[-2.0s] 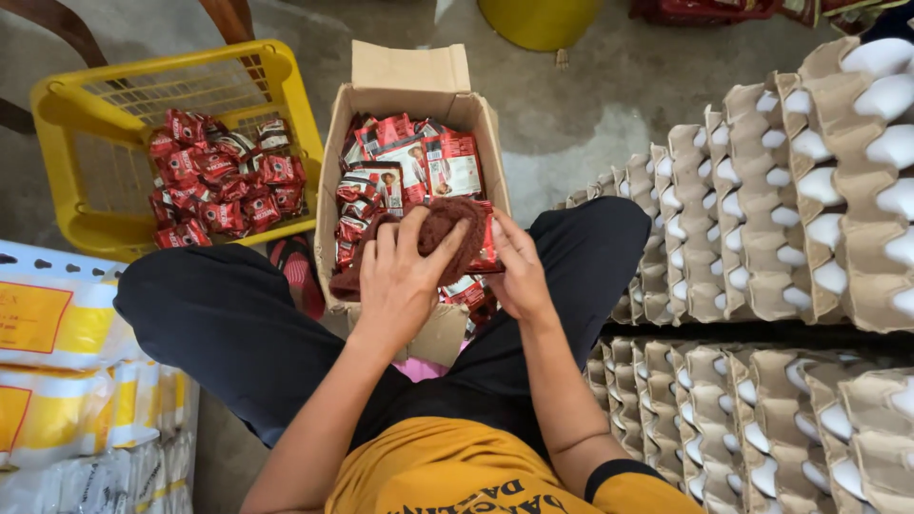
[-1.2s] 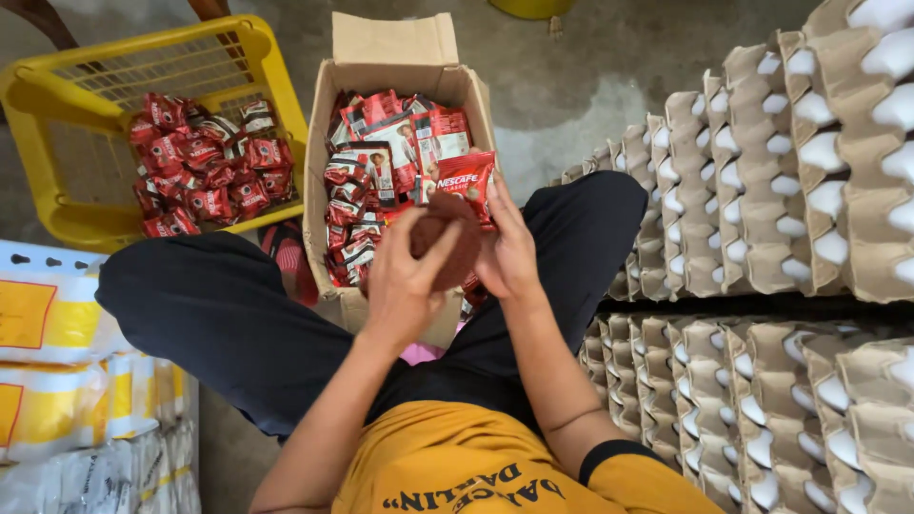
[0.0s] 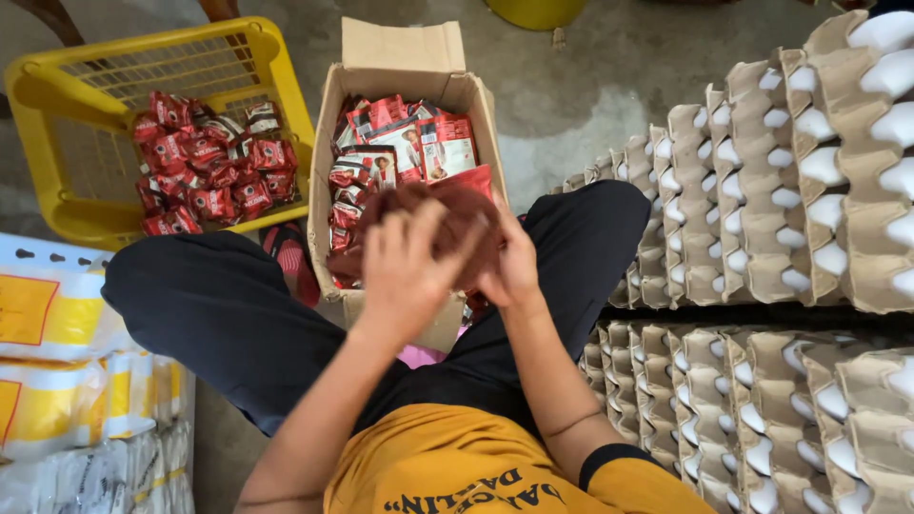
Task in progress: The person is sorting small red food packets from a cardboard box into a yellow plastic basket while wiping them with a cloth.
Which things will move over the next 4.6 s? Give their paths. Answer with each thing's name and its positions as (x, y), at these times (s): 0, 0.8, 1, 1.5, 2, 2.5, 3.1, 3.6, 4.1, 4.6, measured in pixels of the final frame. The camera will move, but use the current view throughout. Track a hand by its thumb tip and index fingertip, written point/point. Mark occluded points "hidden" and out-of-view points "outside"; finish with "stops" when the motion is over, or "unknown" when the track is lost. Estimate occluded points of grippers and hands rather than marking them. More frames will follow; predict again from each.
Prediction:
dark red-brown cloth: (436, 228) (465, 278) (458, 291) (322, 307) (346, 309) (319, 279) (371, 251) (365, 253) (403, 278) (346, 270)
red Nescafe packet: (466, 200) (492, 167) (322, 103) (220, 203) stops
red Nescafe packet: hidden hidden hidden hidden hidden (402, 208) (429, 224) (419, 228) (456, 253) (396, 244)
left hand: (447, 254)/(474, 217) (466, 305)/(463, 251) (460, 308)/(449, 253) (323, 311)/(304, 279) (343, 313)/(322, 278) (330, 289)/(310, 258) (384, 259)/(371, 217) (390, 246)/(380, 224) (427, 274)/(414, 268) (353, 236)/(357, 245)
right hand: (498, 203)/(467, 176) (503, 172)/(507, 137) (386, 133)/(387, 70) (412, 243)/(422, 237) (365, 260)/(387, 253) (394, 230)/(393, 199) (412, 245)/(421, 205) (447, 244)/(444, 210) (500, 203)/(481, 233) (429, 262)/(456, 202)

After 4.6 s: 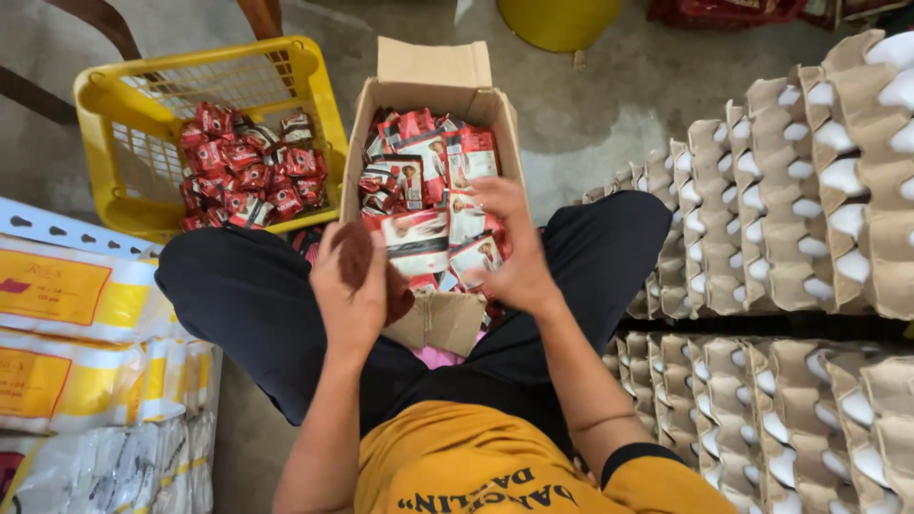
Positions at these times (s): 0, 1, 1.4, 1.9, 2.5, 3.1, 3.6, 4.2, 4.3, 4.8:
dark red-brown cloth: (368, 267) (475, 243) (484, 266) (432, 226) (437, 232) (399, 234) (460, 246) (434, 231) (423, 236) (446, 251)
red Nescafe packet: (417, 241) (473, 212) (490, 203) (480, 227) (488, 223) (441, 233) hidden hidden hidden (488, 228)
left hand: (376, 235)/(379, 243) (470, 277)/(478, 227) (473, 299)/(492, 256) (424, 278)/(441, 219) (437, 269)/(455, 235) (402, 259)/(406, 229) (461, 274)/(459, 233) (423, 280)/(409, 229) (436, 285)/(397, 223) (447, 267)/(440, 232)
right hand: (448, 259)/(476, 201) (497, 219)/(468, 226) (526, 206)/(503, 238) (505, 217)/(475, 201) (473, 222)/(437, 200) (451, 240)/(431, 206) (443, 268)/(455, 211) (450, 266)/(463, 200) (447, 258)/(465, 193) (467, 259)/(476, 198)

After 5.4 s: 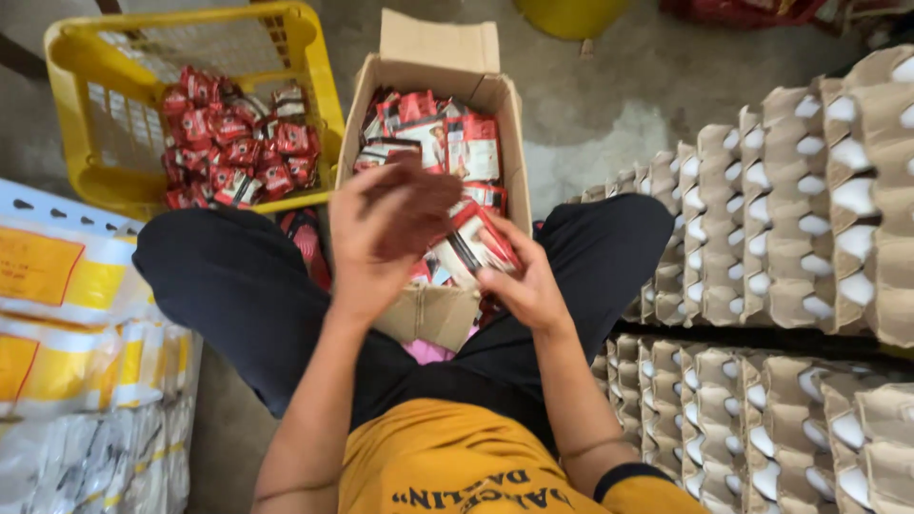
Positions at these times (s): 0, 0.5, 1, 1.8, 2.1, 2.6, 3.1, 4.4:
dark red-brown cloth: (414, 208) (445, 250) (443, 263) (455, 245) (441, 254) (480, 247) (441, 214) (467, 220)
red Nescafe packet: (476, 246) (516, 204) (517, 194) (489, 216) (522, 235) (500, 233) (479, 231) (500, 199)
left hand: (426, 246)/(419, 201) (444, 288)/(442, 237) (456, 286)/(442, 243) (442, 296)/(455, 238) (424, 296)/(447, 232) (473, 291)/(490, 224) (427, 243)/(429, 177) (454, 264)/(461, 209)
right hand: (480, 275)/(481, 215) (559, 214)/(537, 176) (569, 195)/(548, 163) (512, 209)/(481, 187) (562, 215)/(513, 203) (513, 221)/(483, 195) (504, 228)/(474, 193) (488, 208)/(476, 177)

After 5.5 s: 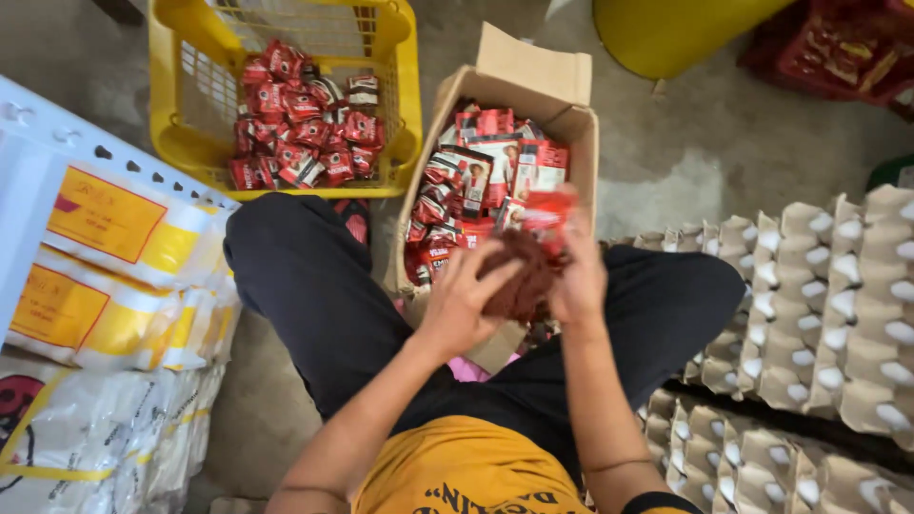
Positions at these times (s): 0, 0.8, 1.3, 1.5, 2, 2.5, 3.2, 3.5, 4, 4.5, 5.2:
dark red-brown cloth: (514, 274) (477, 291) (415, 252) (399, 253) (398, 264) (415, 256) (520, 123) (531, 78) (499, 35) (539, 105) (521, 105)
red Nescafe packet: (547, 221) (516, 165) (353, 91) (353, 91) hidden hidden hidden hidden hidden hidden hidden
red Nescafe packet: hidden hidden hidden hidden hidden (476, 200) (551, 137) (556, 117) (555, 126) (554, 140) (536, 142)
left hand: (497, 304)/(514, 255) (472, 286)/(488, 269) (422, 250)/(418, 240) (377, 251)/(389, 238) (384, 261)/(388, 254) (408, 240)/(403, 226) (539, 111)/(518, 56) (547, 93)/(516, 24) (519, 34)/outside (537, 140)/(566, 85) (516, 118)/(536, 70)
right hand: (566, 226)/(562, 193) (494, 179)/(501, 148) (468, 104)/(503, 60) (472, 176)/(474, 165) (427, 203)/(440, 205) (486, 201)/(486, 196) (533, 133)/(533, 117) (565, 94)/(547, 85) (576, 102)/(557, 100) (573, 131)/(551, 110) (512, 156)/(535, 100)

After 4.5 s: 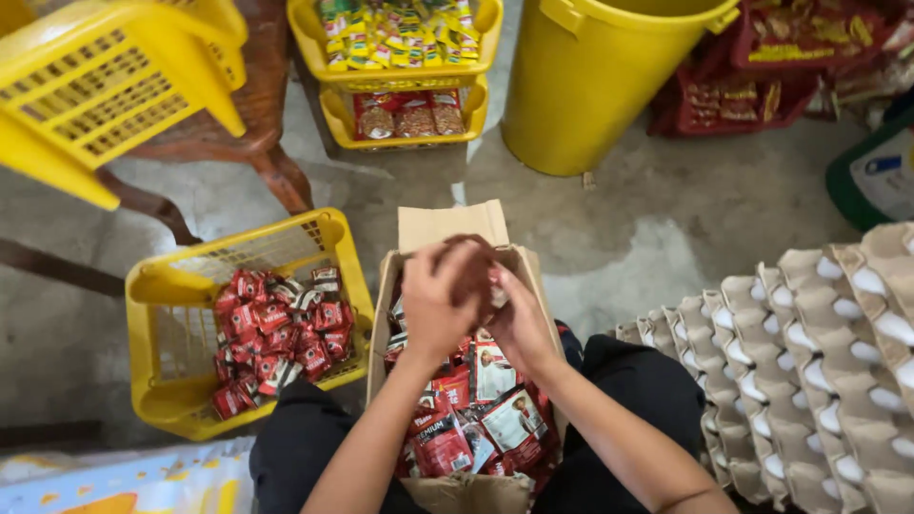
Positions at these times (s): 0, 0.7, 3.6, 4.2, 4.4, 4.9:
dark red-brown cloth: (464, 274) (446, 283) (478, 232) (480, 249) (455, 262) (486, 277)
red Nescafe packet: (496, 287) (476, 302) hidden (517, 273) (517, 254) hidden
left hand: (476, 301)/(481, 252) (446, 294)/(447, 251) (493, 241)/(481, 214) (495, 276)/(497, 238) (458, 253)/(452, 231) (499, 263)/(502, 245)
right hand: (509, 275)/(484, 259) (457, 323)/(461, 265) unknown

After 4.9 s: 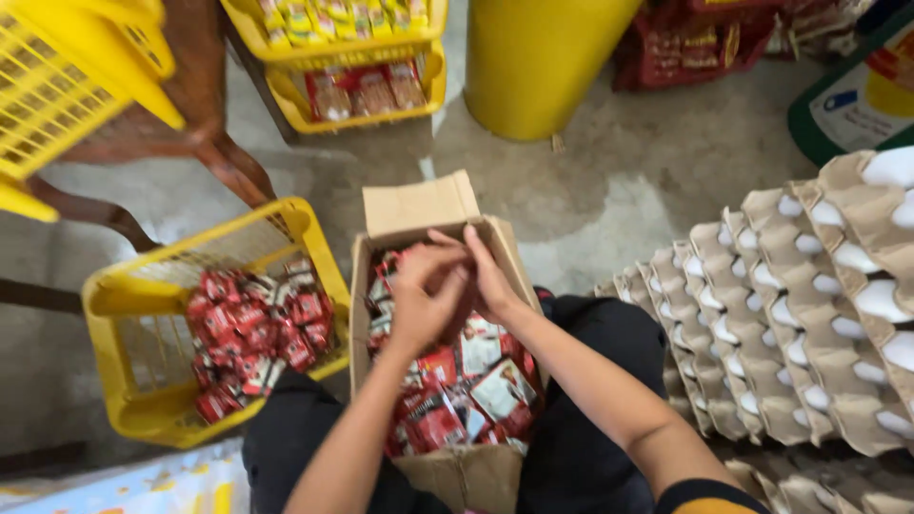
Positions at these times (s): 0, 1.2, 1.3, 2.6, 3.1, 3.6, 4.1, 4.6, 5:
dark red-brown cloth: (450, 290) (436, 283) (448, 286) (457, 293) (392, 269) (435, 286) (384, 272) (444, 298) (412, 285)
red Nescafe packet: hidden (481, 229) (459, 236) (475, 264) (453, 286) (489, 241) (483, 246) (478, 252) (466, 263)
left hand: (462, 272)/(462, 253) (422, 259)/(413, 241) (441, 267)/(435, 246) (455, 308)/(464, 276) (408, 269)/(406, 244) (461, 317)/(469, 289) (419, 290)/(427, 264) (462, 322)/(474, 292) (424, 302)/(427, 268)
right hand: (474, 229)/(433, 236) (518, 203)/(466, 214) (486, 224)/(454, 223) (493, 247)/(456, 260) (469, 252)/(438, 257) (522, 209)/(474, 216) (512, 208)/(469, 220) (504, 218)/(466, 231) (479, 235)/(451, 233)

